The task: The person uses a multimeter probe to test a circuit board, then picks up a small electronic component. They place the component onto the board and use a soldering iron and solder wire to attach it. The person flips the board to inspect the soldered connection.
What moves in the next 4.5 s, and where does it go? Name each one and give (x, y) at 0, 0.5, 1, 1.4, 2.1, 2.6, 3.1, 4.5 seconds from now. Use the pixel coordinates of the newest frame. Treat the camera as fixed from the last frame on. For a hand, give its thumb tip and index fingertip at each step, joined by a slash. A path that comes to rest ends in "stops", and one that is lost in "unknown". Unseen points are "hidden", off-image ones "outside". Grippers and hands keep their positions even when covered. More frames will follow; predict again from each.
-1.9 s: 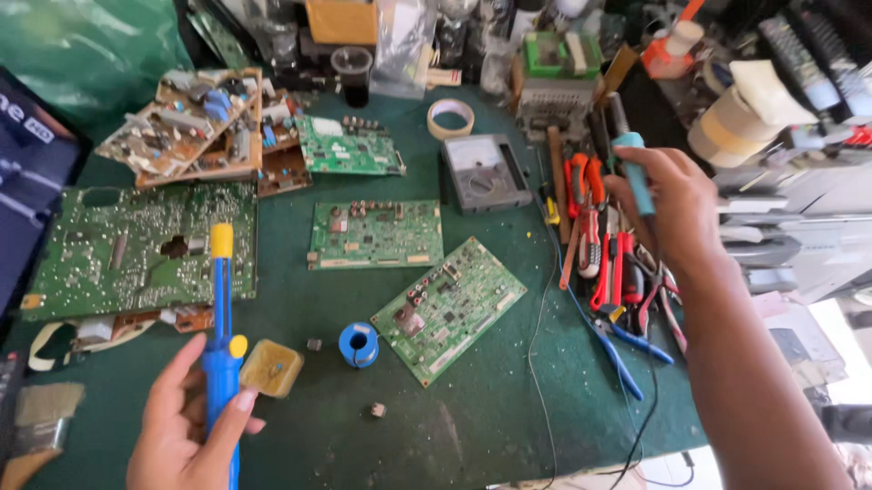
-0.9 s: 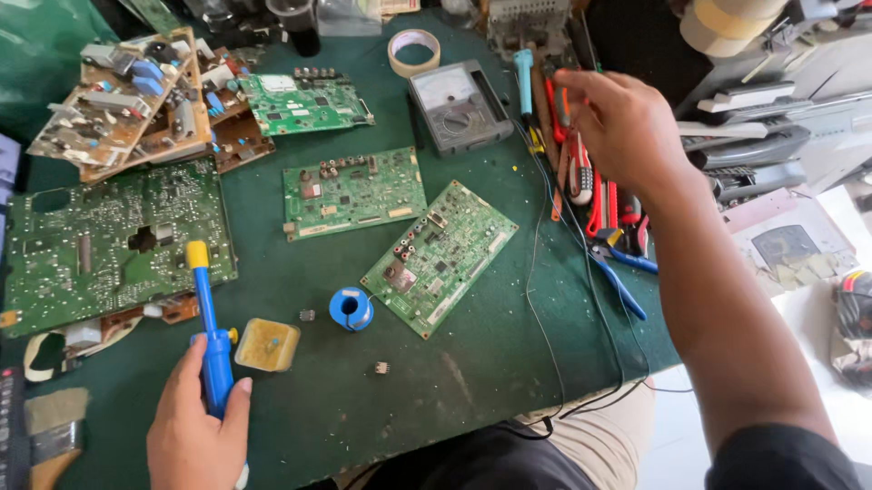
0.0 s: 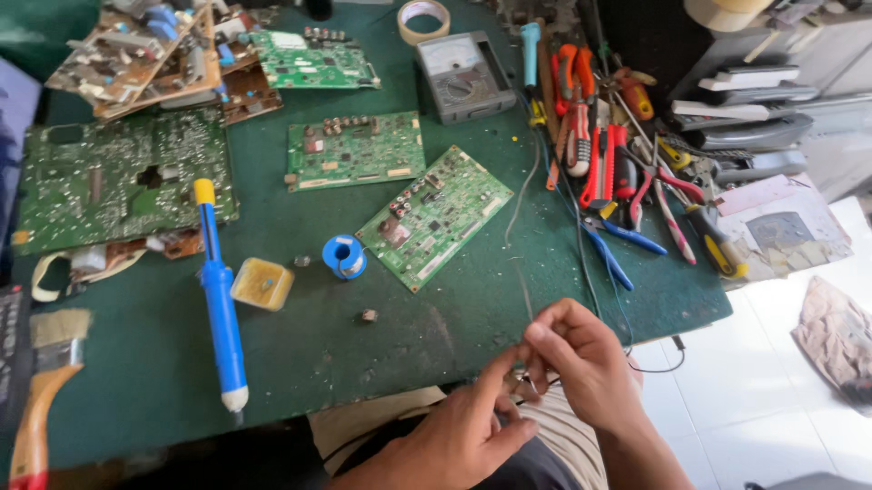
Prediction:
green circuit board with RCA jacks: (433, 216) (433, 216) (433, 216) (433, 216) (465, 257) (472, 260) (471, 264) (477, 216)
black multimeter probe: hidden hidden hidden hidden (551, 339) (541, 329) (580, 307) (594, 268)
left hand: (534, 427)/(523, 347) (442, 342)/(470, 326) (375, 278)/(354, 246) (443, 287)/(394, 205) (441, 340)/(414, 229) (440, 350)/(428, 234) (444, 337)/(433, 239) (445, 264)/(435, 200)

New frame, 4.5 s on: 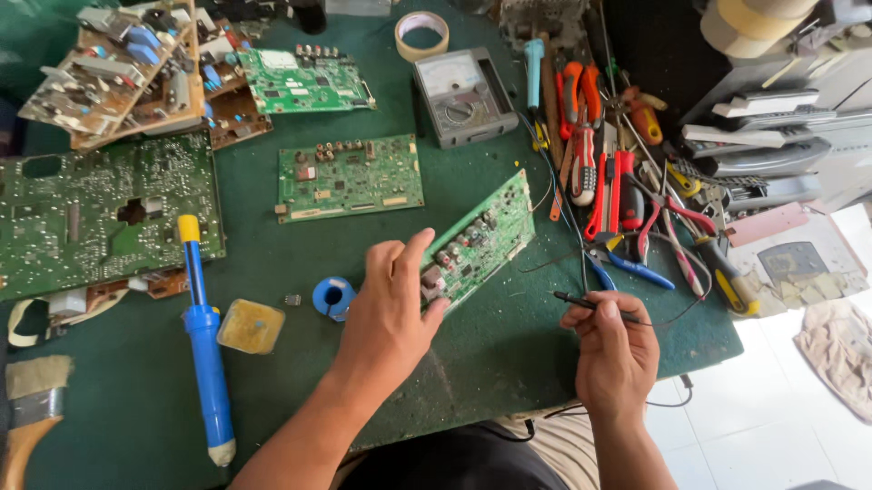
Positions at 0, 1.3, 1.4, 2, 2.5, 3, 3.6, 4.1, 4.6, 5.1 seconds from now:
black multimeter probe: (597, 306) (572, 351) (657, 350) (513, 349) (501, 351) stops
left hand: (441, 301)/(430, 240) (438, 320)/(423, 268) (442, 327)/(428, 280) (443, 344)/(431, 284) stops
right hand: (610, 305)/(596, 302) (552, 333)/(548, 330) (635, 321)/(633, 316) (485, 345)/(487, 340) (477, 344)/(475, 340) (474, 344)/(472, 340) (474, 341)/(472, 336) (471, 345)/(468, 344) (474, 344)/(473, 343) (479, 343)/(474, 340)

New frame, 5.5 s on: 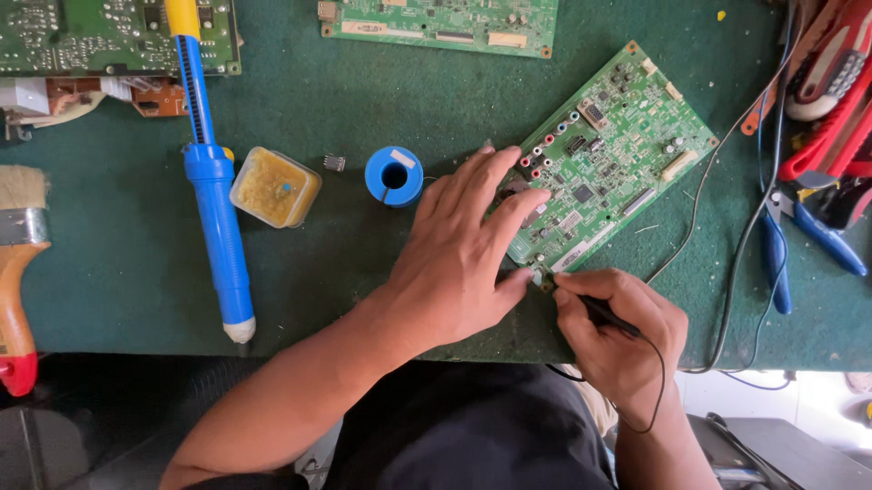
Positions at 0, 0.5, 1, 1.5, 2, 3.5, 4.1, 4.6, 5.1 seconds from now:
green circuit board with RCA jacks: (604, 163) (604, 163) (604, 163) (604, 163) (588, 134) (598, 140) stops
black multimeter probe: (595, 305) (603, 308) (605, 308) (622, 306) (630, 274) (642, 295) (568, 245) (551, 260) (551, 261)
left hand: (524, 271)/(540, 197) (522, 272)/(538, 197) (523, 273)/(538, 198) (515, 246)/(532, 190) (519, 220)/(492, 126) (496, 160)/(493, 82) (503, 225)/(511, 115) stops
right hand: (567, 289)/(562, 286) (576, 291)/(567, 285) (576, 291)/(568, 287) (593, 285)/(592, 279) (600, 260)/(605, 240) (616, 276)/(623, 272) (538, 236)/(544, 225) (524, 240)/(529, 240) (528, 239)/(531, 242)

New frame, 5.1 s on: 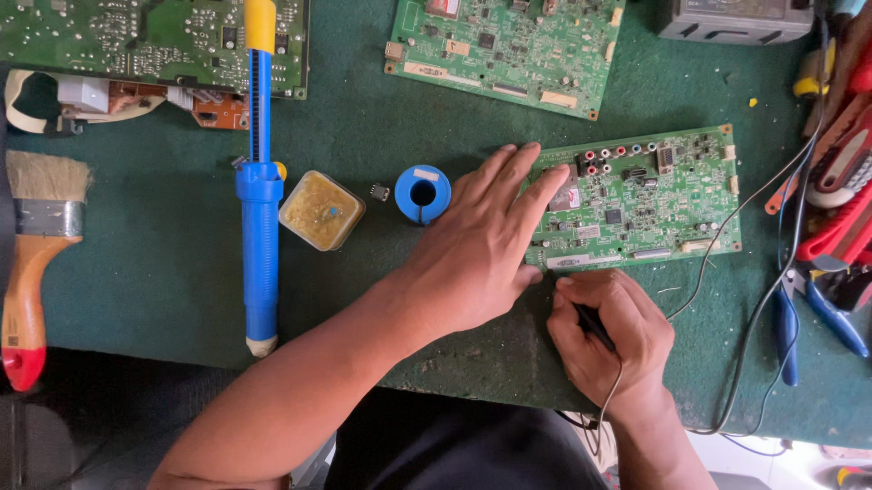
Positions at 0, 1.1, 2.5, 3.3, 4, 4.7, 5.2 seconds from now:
black multimeter probe: (586, 316) (589, 303) (609, 294) (618, 297) (621, 300) (662, 317) (676, 359)
small metal connector component: (379, 192) (379, 192) (379, 192) (379, 192) (379, 192) (446, 251) (569, 313)
left hand: (532, 269)/(562, 171) (532, 267)/(563, 172) (544, 263)/(562, 173) (371, 170)/(393, 103) (444, 314)/(436, 276) (460, 269)/(480, 212) (567, 331)/(579, 300)
right hand: (565, 291)/(568, 295) (569, 284)/(571, 283) (595, 282)/(601, 269) (598, 287)/(591, 275) (590, 295)/(593, 284) (616, 294)/(629, 285) (597, 338)/(634, 328)

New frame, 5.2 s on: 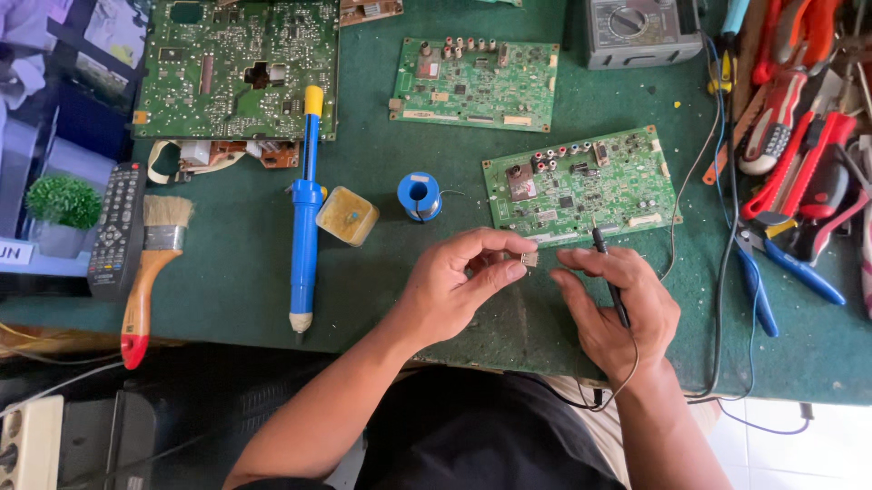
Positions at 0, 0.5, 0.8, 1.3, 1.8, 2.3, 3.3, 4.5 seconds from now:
small metal connector component: (529, 259) (545, 274) (545, 273) (546, 279) (545, 278) (547, 288) (546, 281) (549, 293)
left hand: (526, 269)/(532, 246) (541, 283)/(543, 259) (538, 277)/(541, 262) (541, 284)/(540, 269) (537, 284)/(537, 270) (541, 294)/(538, 280) (538, 293)/(539, 277) (549, 294)/(547, 290)
right hand: (551, 272)/(572, 255) (552, 287)/(578, 276) (554, 283)/(594, 273) (549, 288)/(578, 286) (549, 289)/(590, 282) (548, 297)/(577, 288) (547, 300)/(593, 277) (552, 298)/(587, 288)

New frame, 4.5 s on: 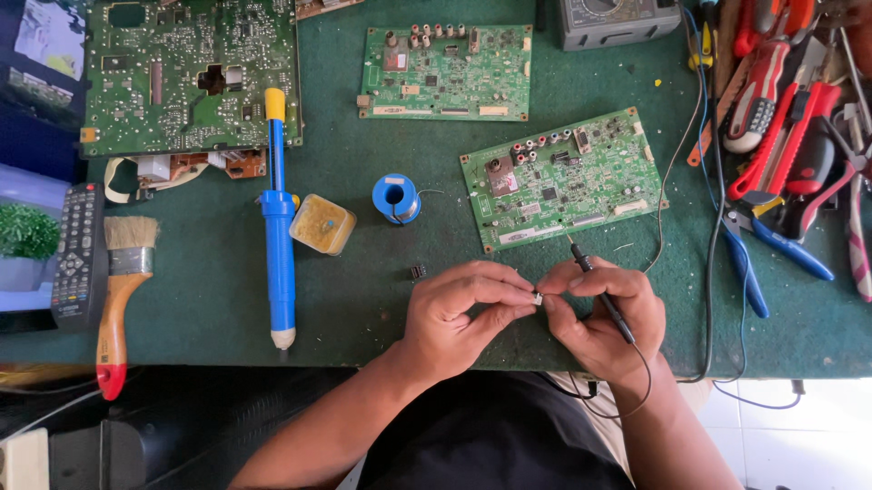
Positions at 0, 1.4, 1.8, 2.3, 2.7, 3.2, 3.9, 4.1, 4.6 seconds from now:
black multimeter probe: (601, 291) (604, 290) (600, 285) (594, 273) (595, 273) (593, 272) (607, 278) (606, 283) (605, 289)
left hand: (537, 301)/(534, 298) (533, 304)/(528, 289) (534, 303)/(531, 291) (531, 301)/(526, 283) (532, 301)/(527, 283) (526, 298)/(523, 281) (532, 299)/(528, 291) stops
right hand: (540, 301)/(575, 290) (543, 305)/(581, 284) (544, 302)/(577, 283) (545, 294)/(572, 271) (542, 293)/(570, 270) (544, 295)/(571, 268) (543, 303)/(585, 272) (539, 308)/(580, 276) (536, 312)/(577, 282)

